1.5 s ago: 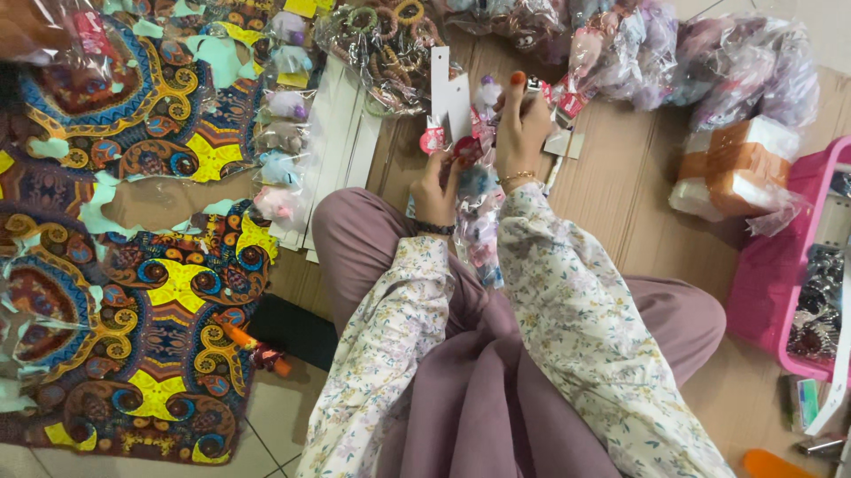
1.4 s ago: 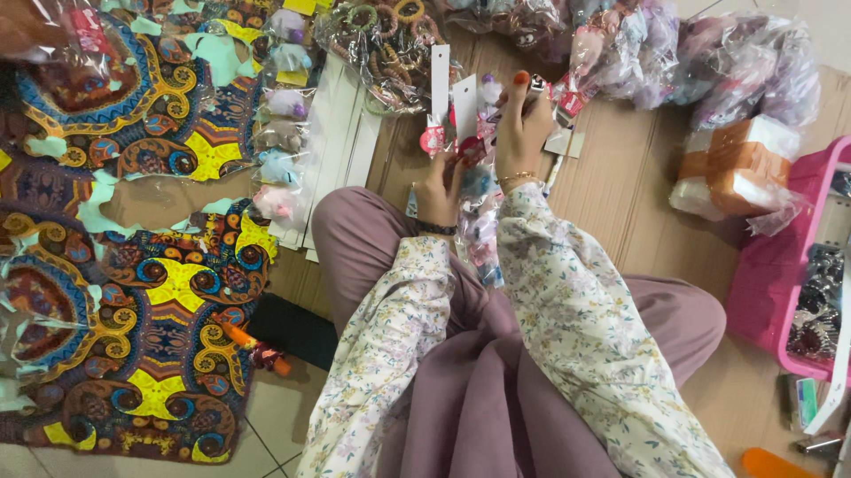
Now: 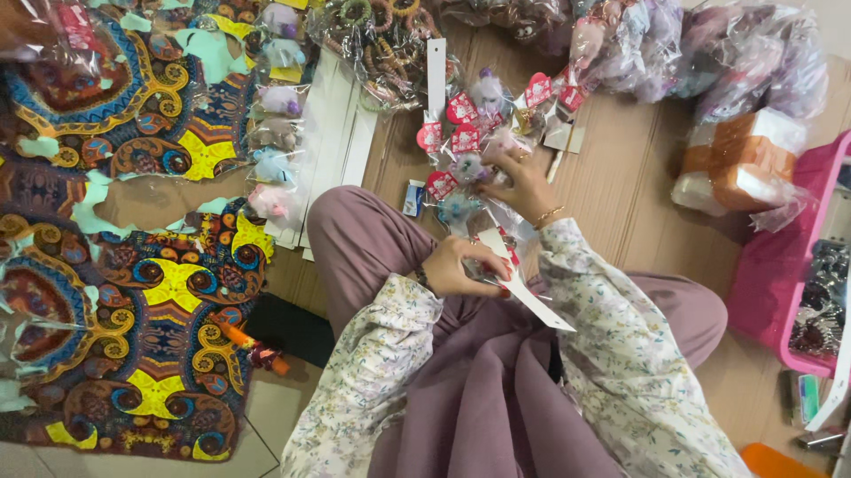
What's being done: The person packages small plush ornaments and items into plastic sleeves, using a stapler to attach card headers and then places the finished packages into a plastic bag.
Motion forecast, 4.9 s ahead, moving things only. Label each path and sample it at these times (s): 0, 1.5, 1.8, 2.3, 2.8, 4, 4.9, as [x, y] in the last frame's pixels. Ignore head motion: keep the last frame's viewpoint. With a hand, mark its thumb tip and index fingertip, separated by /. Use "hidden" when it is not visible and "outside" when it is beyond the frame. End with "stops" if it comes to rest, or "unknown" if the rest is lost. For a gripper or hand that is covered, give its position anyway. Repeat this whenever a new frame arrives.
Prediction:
small metal stapler: hidden [489, 140] [484, 142] [610, 205] [513, 116] hidden [635, 144]
white card strip filled with plush packets: [505, 260] [502, 256] [503, 252] [507, 259] [508, 246] stops
blue plush packet with red tag: [455, 207] [446, 164] [448, 166] [602, 155] [612, 155] stops
left hand: [504, 295]/[509, 280] [515, 287]/[515, 273] [514, 285]/[514, 271] [517, 278]/[516, 265] [517, 252]/[513, 240] stops
right hand: [476, 191]/[482, 166] [474, 150]/[478, 130] [466, 153]/[471, 137] [607, 176]/[615, 181] [495, 123]/[497, 106] [498, 92]/[510, 89] [613, 153]/[638, 128]

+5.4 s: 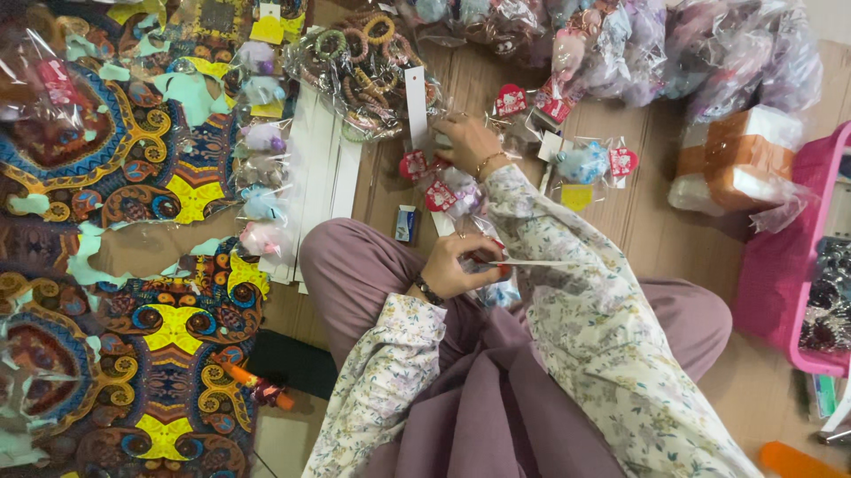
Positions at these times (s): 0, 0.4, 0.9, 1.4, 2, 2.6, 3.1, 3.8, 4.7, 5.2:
small metal stapler: [443, 139] [520, 106] [540, 215] [535, 230] [571, 239] [515, 190] [461, 158] [449, 110] [434, 129] [466, 134]
white card strip filled with plush packets: [497, 268] [498, 263] [458, 217] [453, 219] [453, 220] [461, 228] [453, 220] [446, 230] [457, 238] [458, 240]
pink plush packet with red tag: [496, 207] [496, 207] [496, 207] [509, 210] [524, 226] [496, 239] [446, 208] [440, 216] [453, 224] [455, 231]
brown plush packet with red tag: [436, 154] [485, 96] stops
left hand: [506, 274]/[501, 260] [506, 263]/[502, 254] [427, 194]/[422, 182] [419, 188]/[399, 174] [418, 190]/[402, 177] [389, 188]/[413, 168] [422, 186]/[414, 177] [416, 188]/[411, 183] [439, 197]/[421, 171] [447, 202]/[433, 172]
right hand: [436, 153]/[434, 130] [503, 107]/[506, 95] [521, 223]/[539, 207] [515, 230]/[541, 212] [545, 238]/[570, 219] [487, 203]/[479, 188] [441, 169]/[432, 161] [433, 105]/[427, 132] [436, 77]/[432, 106] [429, 86]/[435, 112]

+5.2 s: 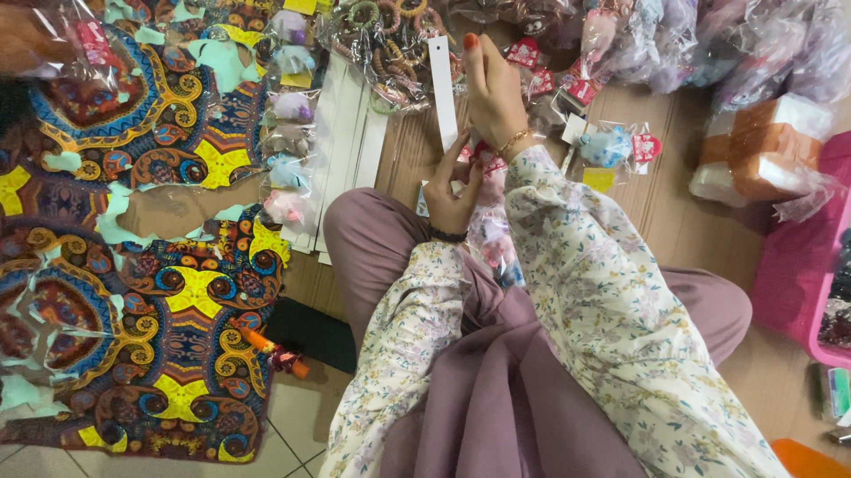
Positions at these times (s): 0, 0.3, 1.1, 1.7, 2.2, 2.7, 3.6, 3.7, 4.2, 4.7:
small metal stapler: [502, 96] [523, 100] [621, 253] [612, 250] [610, 252] [597, 251] [528, 244] [525, 244] [594, 223] [639, 198]
white card strip filled with plush packets: [488, 202] [484, 203] [149, 305] [290, 85] [290, 114] stops
long white card strip: [447, 117] [447, 117] [447, 117] [447, 117] [447, 117] [464, 153] [421, 131] [423, 123] [505, 119] [511, 116]
blue plush packet with yellow tag: [601, 147] [601, 147] [601, 147] [601, 147] [601, 147] [601, 147] [601, 147] [601, 147] [601, 147] [588, 169]
pink plush packet with red tag: [489, 186] [477, 184] [136, 328] [284, 40] [292, 30] stops
left hand: [478, 165]/[465, 135] [457, 170]/[452, 162] [126, 327]/[18, 370] outside [470, 151]/[459, 147] [458, 135]/[458, 124] [413, 138]/[385, 127] [428, 133]/[382, 118] [513, 190]/[501, 154] [514, 183]/[499, 153]
right hand: [471, 42]/[471, 74] [545, 64]/[525, 67] [658, 240]/[634, 234] [649, 234]/[625, 230] [640, 225]/[619, 219] [613, 224]/[599, 238] [501, 246]/[499, 232] [498, 247]/[502, 235] [571, 200]/[584, 204] [624, 181]/[632, 175]

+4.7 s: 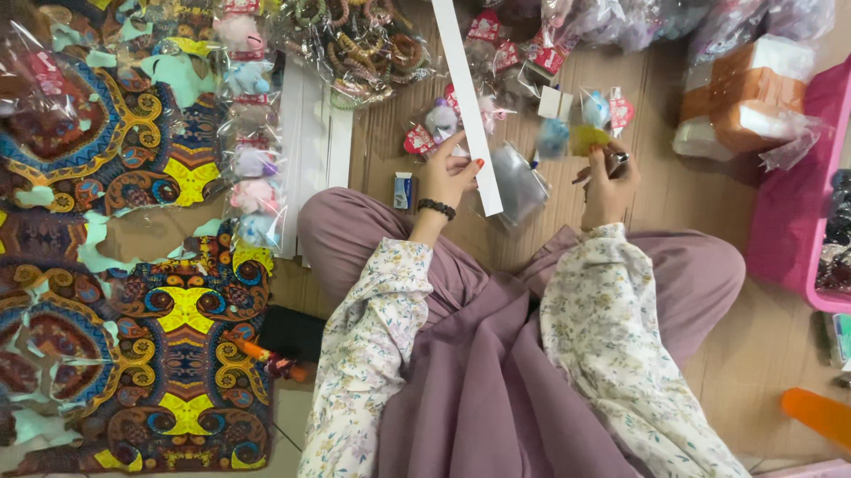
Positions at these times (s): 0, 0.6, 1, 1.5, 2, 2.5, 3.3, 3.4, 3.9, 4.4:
small metal stapler: [612, 162] [536, 158] [544, 134] [523, 94] [498, 104] [471, 93] [551, 176] [559, 189] [534, 198] [545, 206]
long white card strip: [464, 93] [478, 63] [486, 69] [489, 67] [459, 68] [447, 57] [440, 52] [455, 51] [482, 52] [424, 51]
blue plush packet with yellow tag: [558, 138] [503, 199] [487, 196] [484, 195] [463, 197] [446, 196] [477, 184] [478, 188] [489, 204] [460, 190]
purple plush packet with red tag: [441, 119] [441, 119] [441, 119] [441, 119] [441, 119] [476, 128] [526, 142] [541, 148] [501, 172] [516, 180]
left hand: [482, 162]/[464, 132] [494, 173]/[484, 154] [477, 170]/[476, 151] [475, 168]/[476, 147] [454, 171]/[451, 152] [429, 157]/[426, 150] [456, 164]/[450, 131] [459, 166]/[450, 125] [474, 178]/[470, 139] [437, 163]/[433, 133]
right hand: [594, 146]/[602, 139] [504, 164]/[508, 147] [561, 93]/[537, 115] [505, 92]/[514, 103] [478, 97]/[503, 95] [473, 114]/[471, 108] [539, 155]/[546, 154] [547, 166]/[557, 169] [518, 182]/[525, 179] [529, 189]/[538, 187]

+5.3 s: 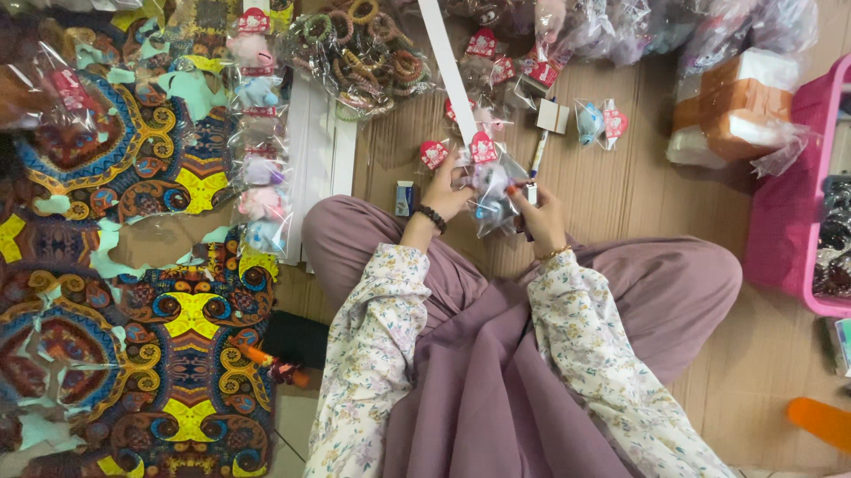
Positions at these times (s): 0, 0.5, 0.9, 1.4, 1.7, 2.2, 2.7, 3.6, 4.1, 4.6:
small metal stapler: [528, 200] [526, 205] [519, 206] [558, 182] [535, 130] [519, 101] [506, 112] [494, 124] [489, 130] [499, 153]
long white card strip: [448, 66] [493, 66] [483, 71] [475, 72] [505, 75] [504, 73] [491, 77] [408, 96] [415, 93] [418, 90]
blue plush packet with yellow tag: [491, 212] [490, 222] [483, 226] [483, 223] [480, 227] [479, 230] [477, 236] [463, 225] [462, 219] [463, 217]
purple plush packet with red tag: [492, 178] [491, 185] [483, 192] [487, 188] [488, 199] [486, 199] [483, 208] [456, 200] [455, 194] [456, 193]
pale pink plush packet with red tag: [481, 121] [481, 121] [481, 121] [481, 121] [481, 121] [481, 121] [481, 121] [458, 109] [471, 117] [464, 129]
left hand: [475, 190]/[465, 151] [477, 192]/[479, 159] [473, 168]/[469, 148] [472, 161]/[464, 148] [487, 175]/[479, 155] [482, 172]/[481, 158] [487, 187]/[481, 175] [436, 173]/[430, 173] [433, 161]/[438, 165] [410, 132]/[412, 137]
right hand: [509, 187]/[516, 186] [508, 198]/[511, 188] [498, 207]/[507, 194] [538, 162]/[539, 173] [558, 87]/[524, 116] [521, 95]/[511, 108] [506, 110]/[497, 125] [456, 133]/[448, 109] [515, 141]/[484, 100] [475, 157]/[488, 128]

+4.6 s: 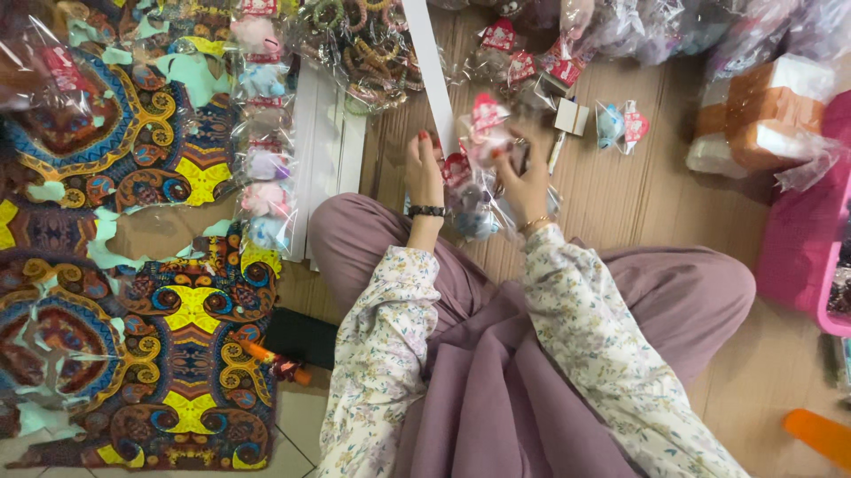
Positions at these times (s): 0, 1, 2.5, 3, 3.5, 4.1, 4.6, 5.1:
small metal stapler: [517, 157] [540, 86] [541, 85] [512, 102] [496, 109] [512, 62] [603, 100] [654, 122]
long white card strip: [435, 86] [506, 99] [438, 93] [465, 93] [456, 100] [475, 102] [484, 108] [454, 115]
blue plush packet with yellow tag: [476, 222] [476, 231] [477, 224] [478, 231] [475, 232] [474, 230] [477, 234] [481, 240]
purple plush packet with red tag: [469, 197] [479, 209] [474, 200] [475, 207] [473, 208] [476, 206] [481, 210] [476, 214]
pale pink plush packet with red tag: [487, 137] [482, 177] [465, 161] [470, 176] stops
brown plush packet with red tag: [529, 88] hidden [519, 100] [478, 134] [471, 151] [470, 154] [471, 161] [464, 155]
left hand: [425, 132]/[425, 134] [481, 162]/[467, 150] [434, 162]/[449, 115] [448, 151]/[435, 111] [453, 142]/[445, 133] [461, 146]/[454, 140] [481, 155]/[473, 142] [446, 145]/[440, 133]
right hand: [492, 160]/[507, 130] [533, 71]/[522, 106] [534, 93]/[537, 68] [485, 119]/[485, 93] [466, 125]/[471, 113] [506, 53]/[492, 70] [510, 56]/[497, 83] [635, 105]/[653, 112]

